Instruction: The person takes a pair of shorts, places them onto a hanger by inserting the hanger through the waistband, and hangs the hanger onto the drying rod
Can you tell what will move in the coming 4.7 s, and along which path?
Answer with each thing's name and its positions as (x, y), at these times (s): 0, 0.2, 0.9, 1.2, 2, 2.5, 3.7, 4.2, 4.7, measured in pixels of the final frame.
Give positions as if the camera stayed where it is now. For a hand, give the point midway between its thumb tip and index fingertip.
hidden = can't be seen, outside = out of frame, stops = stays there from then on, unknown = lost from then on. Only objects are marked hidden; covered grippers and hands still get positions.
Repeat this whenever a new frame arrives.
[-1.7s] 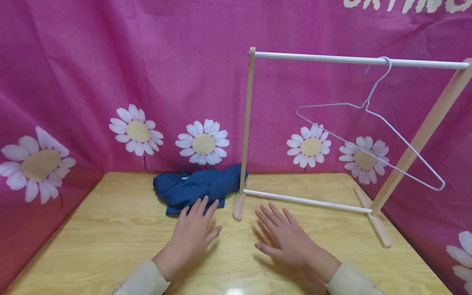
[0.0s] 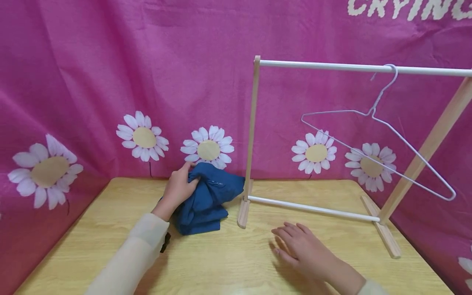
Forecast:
dark blue shorts with white drawstring: (207, 197) (207, 199) (225, 214) (233, 230) (234, 250) (232, 256) (226, 263) (232, 253) (232, 245)
left hand: (203, 171) (203, 169) (221, 174) (229, 195) (234, 217) (247, 220) (238, 228) (228, 230) (204, 223)
right hand: (274, 237) (274, 237) (277, 219) (278, 213) (272, 219) (270, 211) (263, 228) (270, 214) (284, 205)

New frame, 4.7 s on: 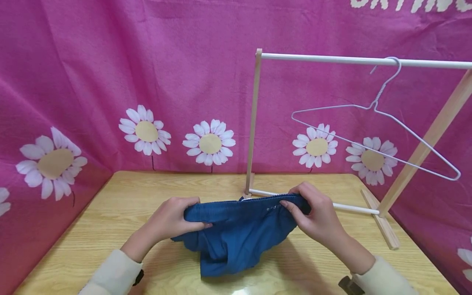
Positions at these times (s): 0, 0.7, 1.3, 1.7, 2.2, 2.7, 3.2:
dark blue shorts with white drawstring: (236, 234) (241, 186) (237, 186) (249, 181) (248, 193) (253, 184) (261, 200)
left hand: (207, 216) (203, 143) (208, 141) (216, 141) (222, 142) (217, 140) (219, 151)
right hand: (286, 198) (298, 139) (306, 126) (310, 123) (303, 130) (312, 134) (316, 140)

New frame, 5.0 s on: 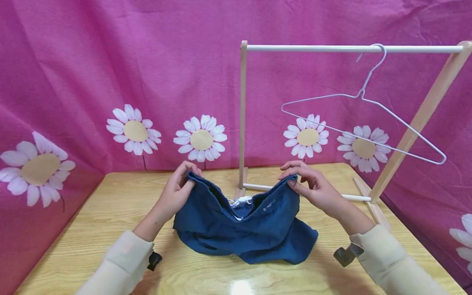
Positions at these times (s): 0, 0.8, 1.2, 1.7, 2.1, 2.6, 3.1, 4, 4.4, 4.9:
dark blue shorts with white drawstring: (243, 229) (247, 228) (246, 226) (244, 226) (234, 224) (233, 228) (237, 234) (264, 216) (268, 209) (255, 187)
left hand: (203, 173) (240, 183) (247, 183) (250, 190) (245, 185) (246, 186) (234, 180) (218, 172) (205, 170) (182, 155)
right hand: (285, 179) (263, 188) (256, 183) (252, 190) (248, 193) (259, 190) (266, 196) (274, 183) (280, 173) (291, 151)

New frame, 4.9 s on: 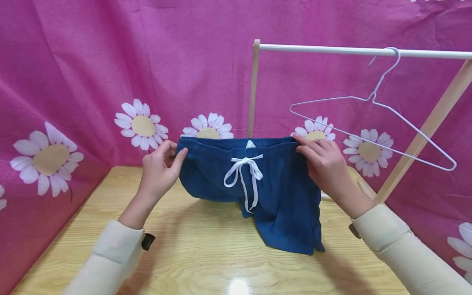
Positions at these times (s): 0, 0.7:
dark blue shorts with white drawstring: (262, 186) (240, 175)
left hand: (190, 152) (177, 126)
right hand: (299, 152) (311, 131)

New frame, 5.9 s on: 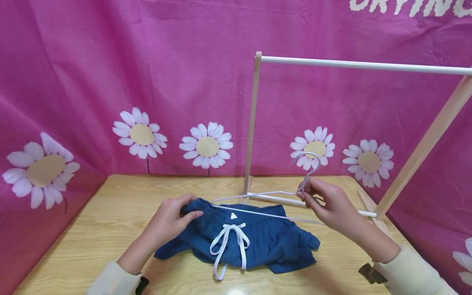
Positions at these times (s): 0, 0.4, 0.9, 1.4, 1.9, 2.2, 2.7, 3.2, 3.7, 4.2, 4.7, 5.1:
white wire hanger: (299, 202) (291, 203) (286, 202) (281, 204) (278, 205) (277, 205) (269, 208) (264, 208) (256, 209) (255, 210) (255, 209) (251, 209)
left hand: (206, 205) (206, 207) (210, 207) (212, 208) (212, 210) (212, 209) (218, 206) (222, 207) (225, 207) (225, 207) (228, 208) (230, 206)
right hand: (299, 193) (294, 199) (290, 198) (285, 200) (281, 201) (280, 201) (273, 205) (267, 204) (258, 204) (257, 206) (258, 205) (254, 205)

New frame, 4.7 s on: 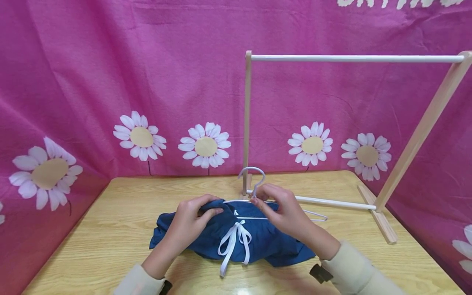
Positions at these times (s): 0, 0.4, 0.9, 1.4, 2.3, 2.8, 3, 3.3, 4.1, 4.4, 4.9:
dark blue shorts with white drawstring: (233, 234) (232, 234) (231, 232) (228, 224) (229, 226) (228, 226) (226, 227) (224, 226) (231, 215) (235, 207) (238, 208)
white wire hanger: (251, 204) (247, 204) (244, 199) (235, 177) (236, 181) (235, 181) (231, 180) (225, 177) (222, 161) (226, 150) (226, 150)
left hand: (225, 204) (228, 201) (223, 196) (216, 176) (214, 180) (212, 179) (208, 179) (203, 177) (199, 163) (205, 152) (203, 154)
right hand: (254, 200) (250, 200) (257, 186) (263, 214) (270, 211) (264, 214) (266, 218) (271, 216) (298, 181) (309, 167) (313, 162)

